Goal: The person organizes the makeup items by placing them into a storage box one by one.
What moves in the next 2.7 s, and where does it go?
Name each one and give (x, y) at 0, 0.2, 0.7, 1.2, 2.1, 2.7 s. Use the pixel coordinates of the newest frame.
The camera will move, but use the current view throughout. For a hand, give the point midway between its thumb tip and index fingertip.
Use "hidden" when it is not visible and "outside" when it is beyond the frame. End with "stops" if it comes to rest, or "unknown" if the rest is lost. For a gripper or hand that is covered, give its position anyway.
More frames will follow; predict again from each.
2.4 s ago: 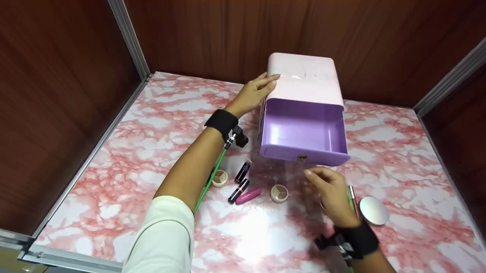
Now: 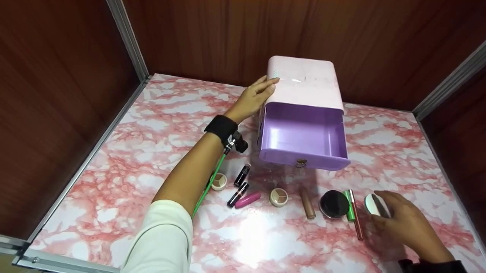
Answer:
round silver-lidded compact: (378, 206) (379, 200) (378, 182) (369, 161) (333, 135) (324, 140)
right hand: (374, 200) (375, 194) (373, 178) (363, 159) (330, 131) (319, 132)

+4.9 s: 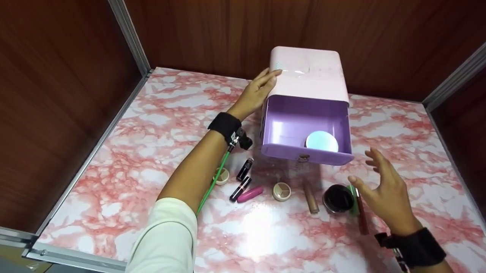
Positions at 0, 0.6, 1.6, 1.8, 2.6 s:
round black-lidded jar: (338, 199) (338, 198) (347, 198) (352, 195) (356, 169)
left hand: (282, 72) (281, 71) (274, 75) stops
right hand: (362, 160) (338, 190) (345, 192) (351, 189) (355, 163)

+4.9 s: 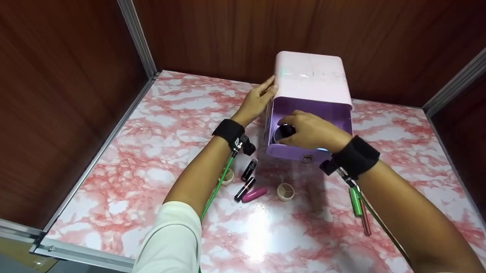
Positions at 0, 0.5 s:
right hand: (282, 132) (313, 119)

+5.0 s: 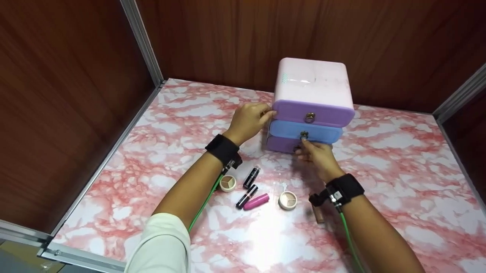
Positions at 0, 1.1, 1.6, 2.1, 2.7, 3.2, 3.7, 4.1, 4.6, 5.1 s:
blue drawer with ring pull: (305, 132) (304, 136) (304, 142) (302, 148) stops
red lip pencil with silver cap: (362, 214) (362, 214) (362, 214) (362, 214) (362, 214) (362, 214) (362, 214) (359, 213) (361, 214) (369, 198)
right hand: (304, 140) (303, 146) (304, 160) (304, 173) (301, 180) (322, 192) (363, 207) (370, 222) (374, 229) (382, 213)

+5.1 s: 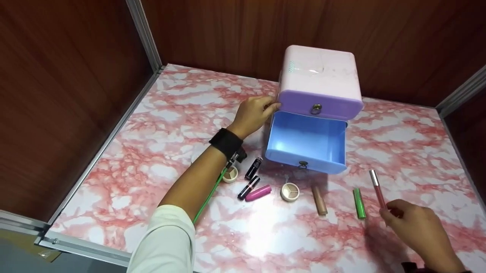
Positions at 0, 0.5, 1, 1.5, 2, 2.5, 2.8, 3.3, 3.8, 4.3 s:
red lip pencil with silver cap: (379, 193) (362, 170) (317, 138) (294, 138) (278, 134) stops
right hand: (384, 207) (370, 181) (327, 148) (299, 139) (288, 144) (284, 147) (289, 148) (329, 144) (355, 155) (373, 180)

